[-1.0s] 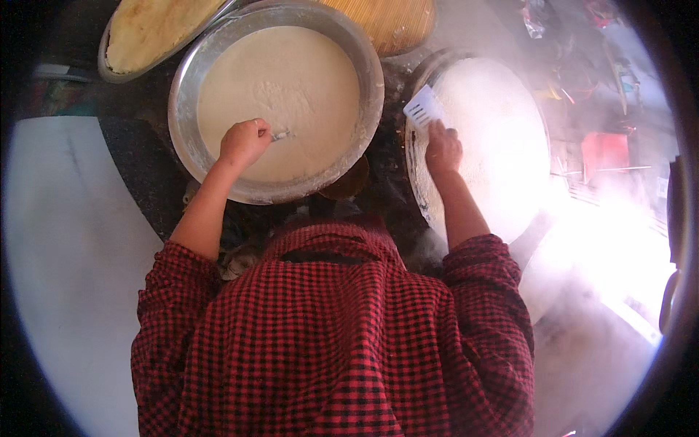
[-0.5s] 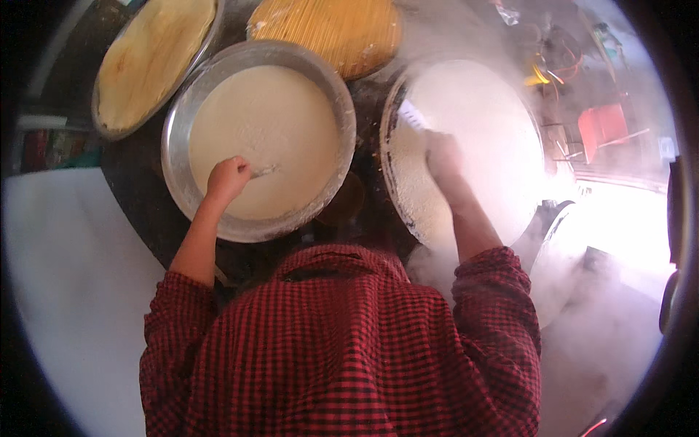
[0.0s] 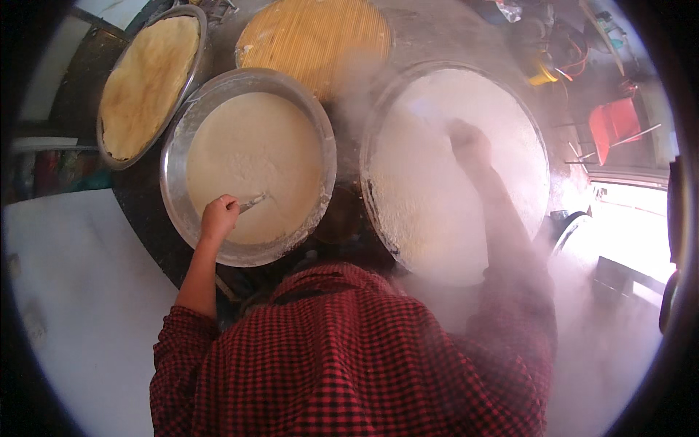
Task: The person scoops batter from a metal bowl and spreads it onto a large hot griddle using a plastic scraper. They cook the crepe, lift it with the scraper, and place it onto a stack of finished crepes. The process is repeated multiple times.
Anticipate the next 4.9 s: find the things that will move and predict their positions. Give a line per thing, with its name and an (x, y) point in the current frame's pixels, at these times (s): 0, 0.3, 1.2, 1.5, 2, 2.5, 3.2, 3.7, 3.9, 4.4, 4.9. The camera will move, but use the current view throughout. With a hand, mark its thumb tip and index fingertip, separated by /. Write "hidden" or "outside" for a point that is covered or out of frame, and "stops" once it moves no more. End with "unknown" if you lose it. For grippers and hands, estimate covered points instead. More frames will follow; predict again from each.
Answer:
white slotted plastic scraper: (427, 113) (432, 80) (398, 100) (384, 176) (397, 322) (356, 424) hidden hidden hidden hidden hidden
yellow plastic scraper: hidden hidden hidden (274, 256) (274, 256) (274, 256) (274, 256) (298, 270) (308, 276) (333, 289) (482, 341)
metal ladle: (249, 203) (250, 205) (256, 203) (260, 203) (258, 232) (278, 239) (286, 251) (286, 251) (286, 251) (286, 251) hidden
left hand: (235, 203)/(236, 203) (236, 208)/(235, 206) (243, 203)/(242, 202) (249, 197)/(249, 196) (256, 257)/(259, 244) (297, 261)/(299, 248) (257, 267)/(256, 267) (253, 246)/(264, 249) (256, 247)/(265, 249) (316, 284)/(317, 284) (437, 316)/(430, 322)
right hand: (455, 127)/(450, 122) (445, 99)/(445, 100) (423, 121)/(420, 120) (395, 199)/(394, 196) (398, 334)/(404, 330) (364, 429)/(362, 428) (339, 372)/(343, 369) (348, 372)/(350, 367) (358, 375)/(359, 369) (395, 347)/(405, 336) (466, 338)/(472, 335)

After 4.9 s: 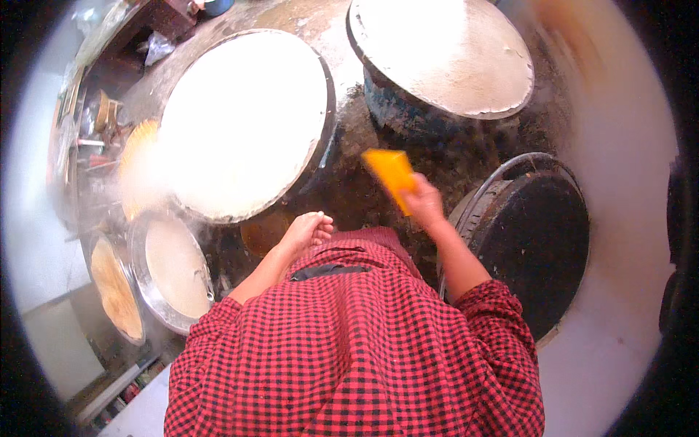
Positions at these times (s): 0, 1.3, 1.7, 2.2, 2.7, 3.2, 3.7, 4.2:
yellow plastic scraper: (391, 177) (474, 142) (528, 121) (528, 40) outside outside (411, 111) (312, 54)
left hand: (320, 212)/(328, 222) (326, 148)/(334, 150) (346, 109)/(353, 112) (350, 106)/(355, 109) (346, 125)/(351, 129) (345, 135)/(350, 139) (332, 144)/(339, 145) (293, 194)/(301, 192)
right hand: (402, 191)/(406, 182) (489, 154)/(491, 151) (529, 129)/(529, 133) (531, 49)/(530, 52) outside outside (391, 121)/(391, 122) (346, 67)/(336, 54)

